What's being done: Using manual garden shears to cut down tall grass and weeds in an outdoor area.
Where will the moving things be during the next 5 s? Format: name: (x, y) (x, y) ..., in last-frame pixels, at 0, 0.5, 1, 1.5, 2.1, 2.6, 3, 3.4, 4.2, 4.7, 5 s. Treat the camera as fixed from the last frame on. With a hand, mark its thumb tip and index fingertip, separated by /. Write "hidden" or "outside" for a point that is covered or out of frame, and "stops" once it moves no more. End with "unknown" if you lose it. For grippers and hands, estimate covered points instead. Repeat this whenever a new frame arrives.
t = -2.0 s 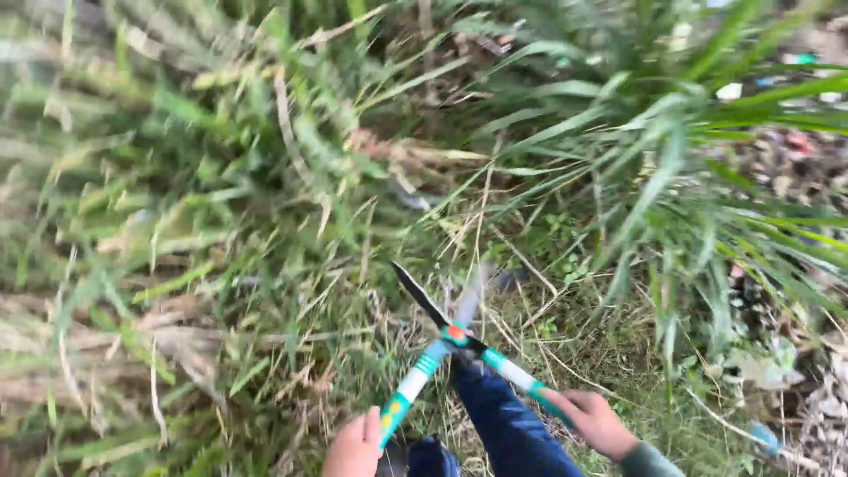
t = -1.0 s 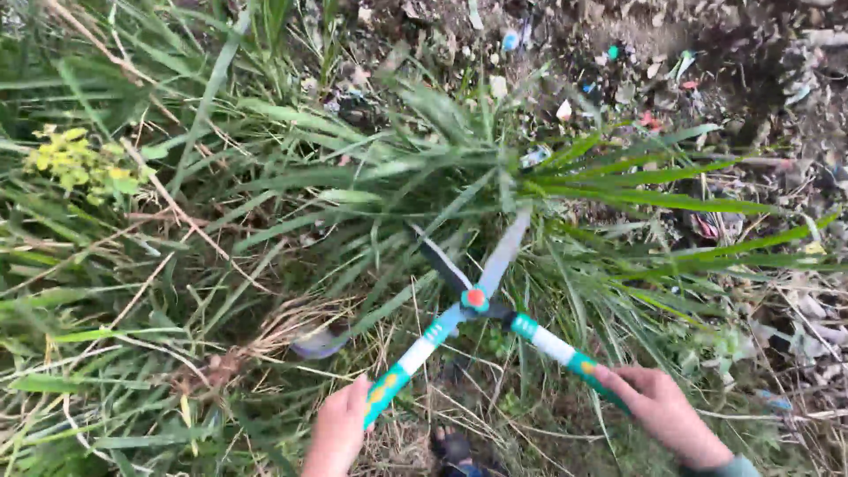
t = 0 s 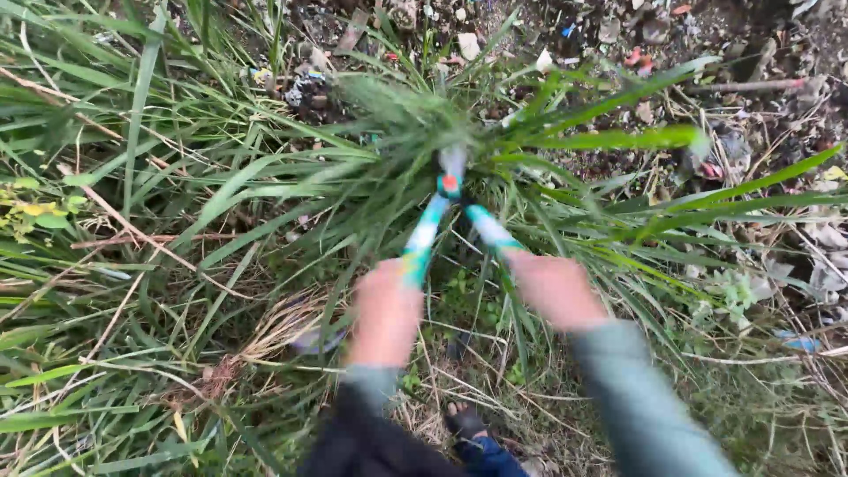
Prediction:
green and white garden shears: (449, 189) (464, 315) (506, 184) (504, 263) (553, 262) (544, 293) (581, 233) (591, 206) (430, 386) (484, 273) (501, 262)
left hand: (390, 269)/(399, 277) (343, 366)/(343, 378) (473, 250)/(464, 257) (409, 303)/(402, 302) (498, 323)/(497, 326) (492, 284)/(481, 312) (564, 260)/(556, 272) (555, 258)/(546, 273) (408, 421)/(414, 403) (429, 306)/(419, 315) (433, 264)/(435, 280)
right hand: (513, 264)/(517, 286) (554, 428)/(556, 451) (523, 262)/(510, 294) (564, 388)/(555, 403) (525, 351)/(509, 373) (568, 400)/(559, 416) (568, 289)/(544, 304) (582, 302)/(565, 309) (454, 414)/(458, 409) (490, 367)/(482, 390) (532, 348)/(522, 359)

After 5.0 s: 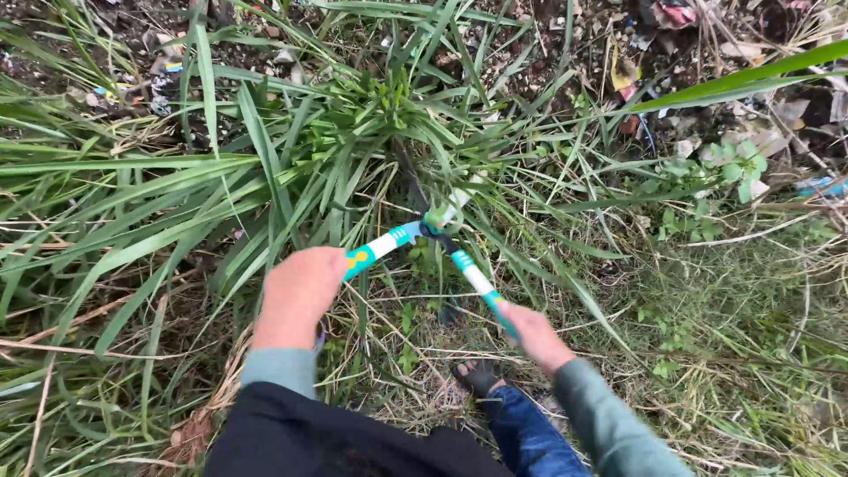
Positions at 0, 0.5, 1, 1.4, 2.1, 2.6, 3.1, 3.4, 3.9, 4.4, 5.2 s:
green and white garden shears: (432, 229) (489, 219) (526, 170) (525, 237) (418, 179) (409, 169) (406, 196) (376, 171) (407, 180) (400, 202) (402, 180)
left hand: (333, 269)/(338, 289) (434, 268)/(435, 294) (478, 228)/(481, 240) (436, 306)/(443, 309) (337, 259)/(346, 263) (351, 260)/(367, 270) (362, 300)/(376, 304) (333, 266)/(349, 274) (388, 291)/(399, 289) (388, 313)/(406, 317) (395, 296)/(416, 298)
right hand: (504, 306)/(499, 319) (534, 311)/(528, 328) (543, 261)/(546, 269) (611, 333)/(599, 350) (514, 232)/(520, 250) (502, 229)/(513, 251) (500, 245)/(517, 262) (465, 191)/(488, 201) (498, 223)/(520, 232) (483, 238)/(505, 259) (494, 212)/(505, 223)

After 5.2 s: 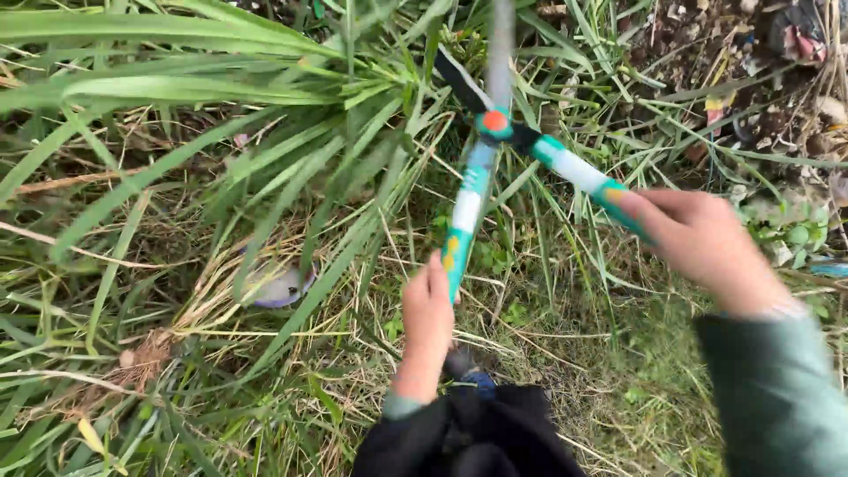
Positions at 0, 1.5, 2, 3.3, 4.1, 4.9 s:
green and white garden shears: (494, 129) (474, 172) (424, 138) (446, 156) (403, 154) (481, 201)
left hand: (438, 261)/(456, 268) (421, 303)/(435, 295) (396, 259)/(420, 269) (377, 278)/(397, 280) (441, 272)/(447, 283) (501, 320)/(519, 336)
right hand: (610, 203)/(605, 217) (597, 239)/(597, 235) (521, 166)/(534, 172) (586, 151)/(591, 145) (497, 224)/(503, 205) (581, 253)/(613, 225)

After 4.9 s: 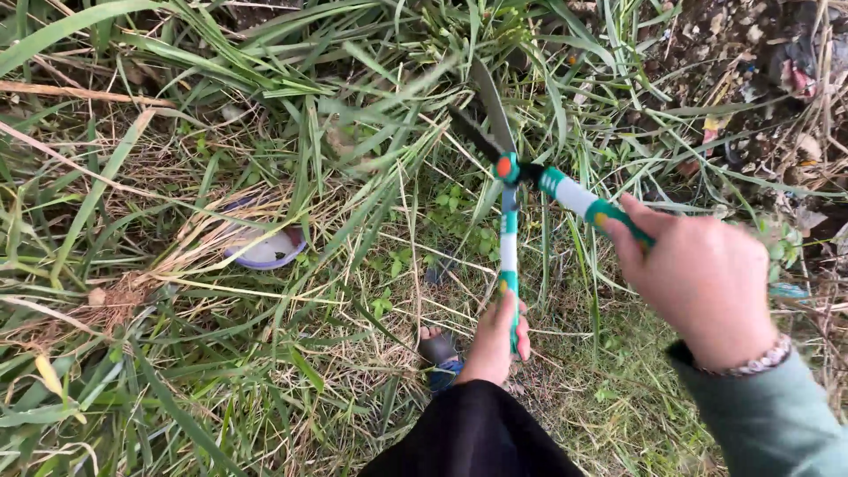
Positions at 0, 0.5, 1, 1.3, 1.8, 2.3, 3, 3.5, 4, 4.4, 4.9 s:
green and white garden shears: (509, 171) (496, 138) (538, 165) (513, 182) (484, 183) (533, 204) (568, 245) (510, 170) (505, 180) (517, 152) (526, 124)
left hand: (511, 294)/(526, 312) (497, 266)/(528, 289) (505, 297)/(520, 323) (491, 296)/(512, 323) (477, 292)/(493, 320) (441, 251)/(425, 285) (489, 292)/(474, 310) (438, 231)/(416, 235) (418, 223)/(421, 248) (428, 189)/(425, 218) (432, 153)/(424, 187)
right hand: (610, 227)/(639, 206) (608, 141)/(644, 114) (678, 252)/(686, 220) (638, 225)/(637, 212) (559, 275)/(565, 259) (637, 292)/(620, 286) (634, 359)/(627, 340) (571, 271)/(568, 256) (564, 264)/(559, 267) (589, 247)/(581, 239) (598, 218)/(589, 220)

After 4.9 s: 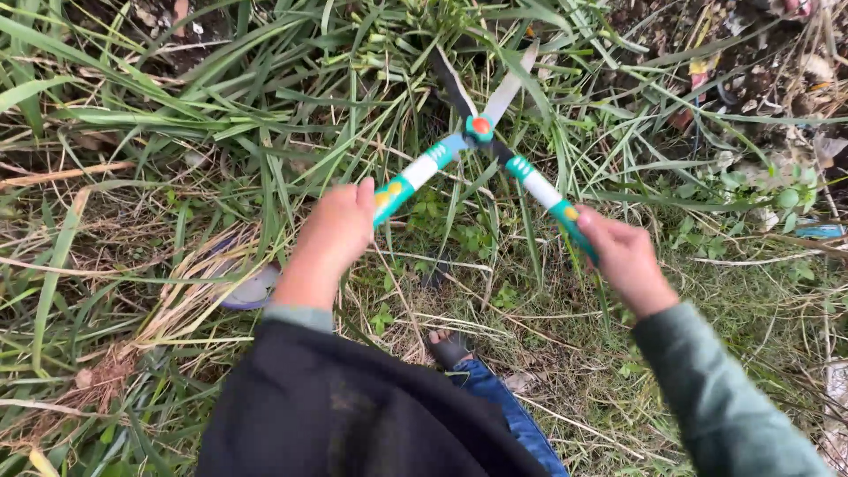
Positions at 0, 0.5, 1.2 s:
green and white garden shears: (478, 131) (441, 63) (476, 128)
left hand: (378, 187)/(383, 219) (414, 168)/(434, 185) (370, 219)/(389, 245)
right hand: (577, 216)/(570, 216) (516, 161)/(513, 165) (606, 201)/(595, 190)

